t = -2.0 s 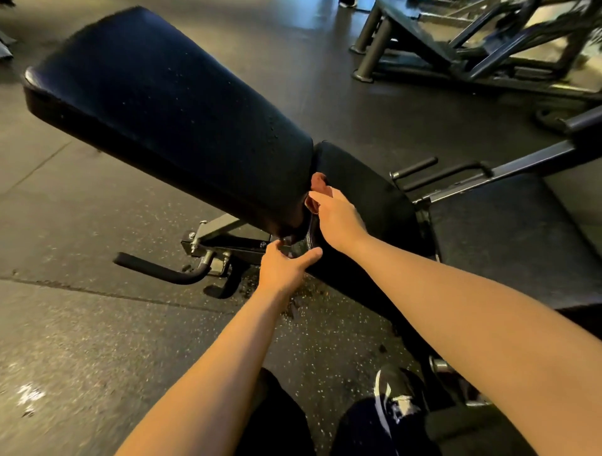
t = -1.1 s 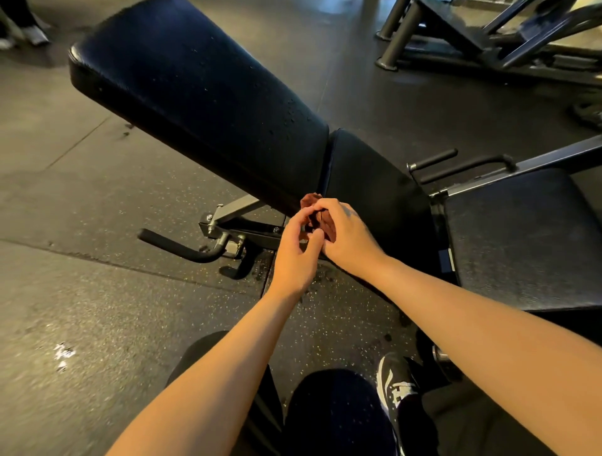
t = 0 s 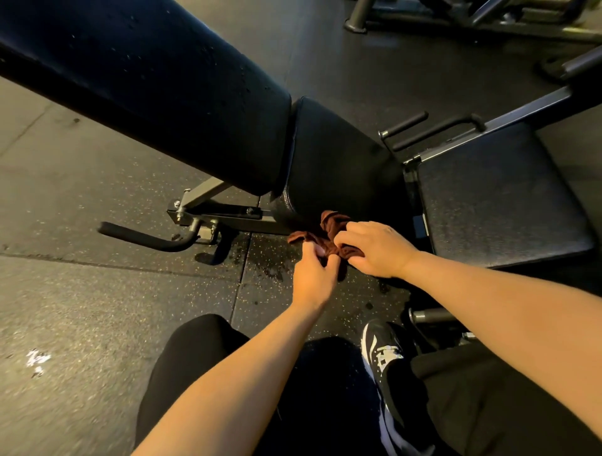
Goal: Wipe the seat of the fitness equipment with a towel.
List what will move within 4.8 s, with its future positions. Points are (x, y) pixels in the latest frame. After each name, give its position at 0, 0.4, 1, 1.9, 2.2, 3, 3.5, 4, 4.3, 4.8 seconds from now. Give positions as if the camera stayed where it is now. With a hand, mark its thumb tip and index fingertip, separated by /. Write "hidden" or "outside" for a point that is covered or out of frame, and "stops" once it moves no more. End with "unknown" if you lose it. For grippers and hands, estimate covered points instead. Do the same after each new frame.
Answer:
reddish-brown towel: (327, 236) (282, 186) (361, 248) (360, 170) (352, 146) (314, 101) (323, 97) (331, 101) (364, 124) (322, 95)
left hand: (335, 254)/(326, 254) (279, 206)/(273, 202) (360, 266)/(352, 267) (343, 149)/(326, 143) (324, 128)/(321, 122) (322, 125)/(323, 100) (322, 98)/(312, 92) (329, 102)/(320, 94) (363, 127)/(355, 117) (320, 95)/(310, 92)
right hand: (348, 258)/(336, 245) (289, 207)/(279, 194) (365, 264)/(362, 254) (374, 170)/(363, 156) (372, 144)/(365, 124) (344, 124)/(338, 116) (343, 123)/(335, 117) (365, 149)/(357, 144) (376, 160)/(370, 156) (353, 147)/(348, 139)

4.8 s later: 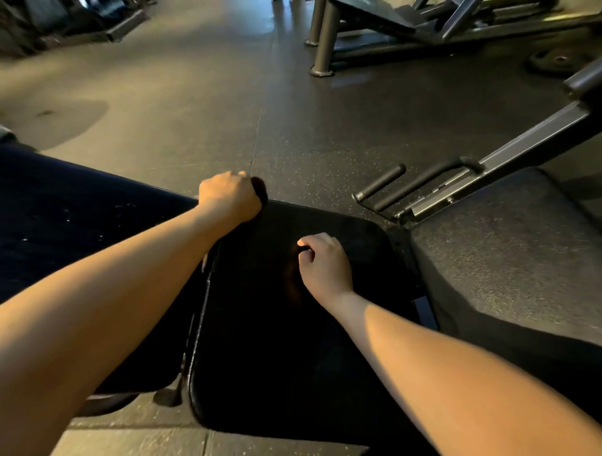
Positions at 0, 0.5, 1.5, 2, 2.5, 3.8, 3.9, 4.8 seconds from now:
reddish-brown towel: (258, 190) (302, 200) (268, 211) (268, 196) (319, 212) (343, 210) (346, 216) (307, 238)
left hand: (253, 191)/(242, 189) (299, 202)/(291, 195) (280, 244)/(279, 230) (264, 213)/(268, 192) (319, 234)/(325, 209) (344, 228)/(349, 208) (349, 242)/(359, 223) (310, 266)/(317, 242)
right hand: (306, 250)/(300, 238) (308, 263)/(301, 242) (313, 263)/(317, 251) (320, 263)/(317, 249) (376, 282)/(390, 268) (390, 290)/(409, 298) (391, 290)/(409, 299) (376, 298)/(380, 286)

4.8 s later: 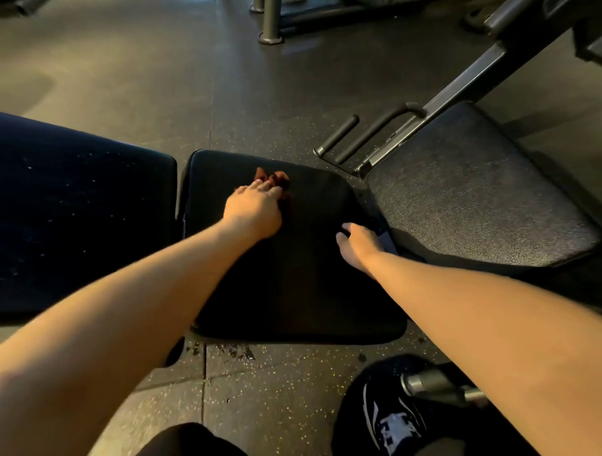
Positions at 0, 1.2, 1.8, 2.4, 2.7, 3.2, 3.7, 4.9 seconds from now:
reddish-brown towel: (274, 181) (272, 153) (341, 172) (314, 163) (332, 168) (350, 191) (370, 219) hidden
left hand: (279, 207)/(283, 186) (272, 157)/(263, 149) (336, 181)/(333, 162) (310, 174)/(303, 160) (330, 175)/(324, 165) (359, 193)/(360, 180) (375, 233)/(374, 221) (391, 272)/(393, 259)
right hand: (342, 231)/(345, 223) (343, 210)/(353, 204) (346, 210)/(352, 200) (356, 228)/(356, 213) (355, 224)/(356, 214) (357, 224)/(361, 217) (391, 240)/(385, 242) (419, 240)/(416, 240)

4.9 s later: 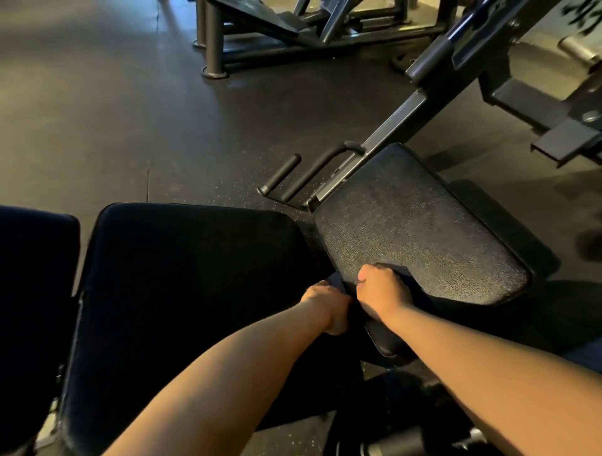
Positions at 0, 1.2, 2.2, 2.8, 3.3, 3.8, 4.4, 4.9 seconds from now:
reddish-brown towel: hidden (238, 273) outside hidden hidden hidden outside outside
left hand: (343, 319)/(345, 303) (192, 245)/(222, 250) outside unknown
right hand: (367, 283)/(364, 283) (274, 231)/(254, 234) outside unknown

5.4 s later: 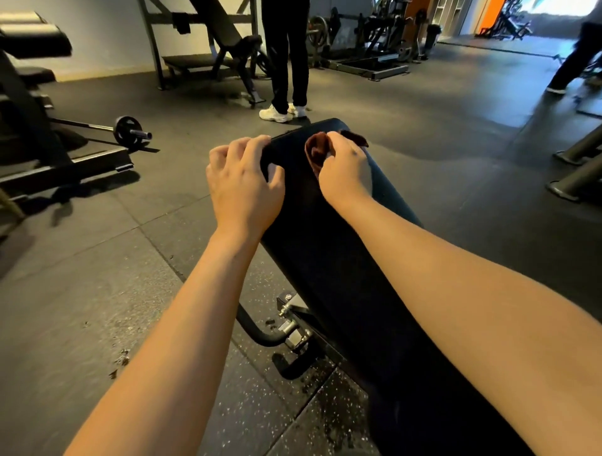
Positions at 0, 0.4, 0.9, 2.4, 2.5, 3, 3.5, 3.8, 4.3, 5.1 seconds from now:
reddish-brown towel: (323, 149) (299, 141) (275, 135) (349, 142) (341, 145) (330, 146) (362, 163) (322, 143) (377, 174) (380, 171)
left hand: (273, 162)/(264, 137) (254, 162)/(250, 134) (253, 161)/(257, 128) (262, 148)/(267, 132) (262, 150)/(266, 133) (287, 169)/(283, 142) (298, 173)/(291, 150) (297, 168)/(288, 148) (297, 169)/(288, 148) (288, 167)/(280, 145)
right hand: (337, 153)/(335, 132) (314, 140)/(303, 118) (277, 160)/(263, 136) (364, 140)/(363, 125) (352, 148)/(351, 131) (344, 157)/(336, 132) (370, 172)/(370, 152) (333, 152)/(328, 132) (383, 183)/(387, 164) (387, 185)/(387, 167)

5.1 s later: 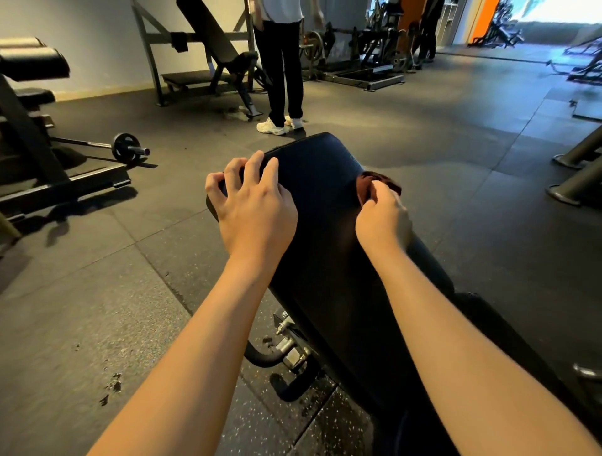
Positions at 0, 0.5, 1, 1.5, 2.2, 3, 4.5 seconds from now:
reddish-brown towel: (373, 185) (357, 175) (304, 141) (355, 150) (289, 207) (286, 201) (432, 288)
left hand: (275, 185)/(267, 163) (268, 187)/(262, 160) (271, 187)/(265, 159) (273, 180)/(264, 150) (255, 215)/(197, 199) (270, 242)/(212, 221) (276, 239)/(214, 214)
right hand: (379, 199)/(380, 181) (372, 195)/(366, 174) (303, 151)/(299, 136) (367, 146)/(359, 153) (300, 242)/(293, 212) (284, 221)/(282, 195) (441, 295)/(434, 285)

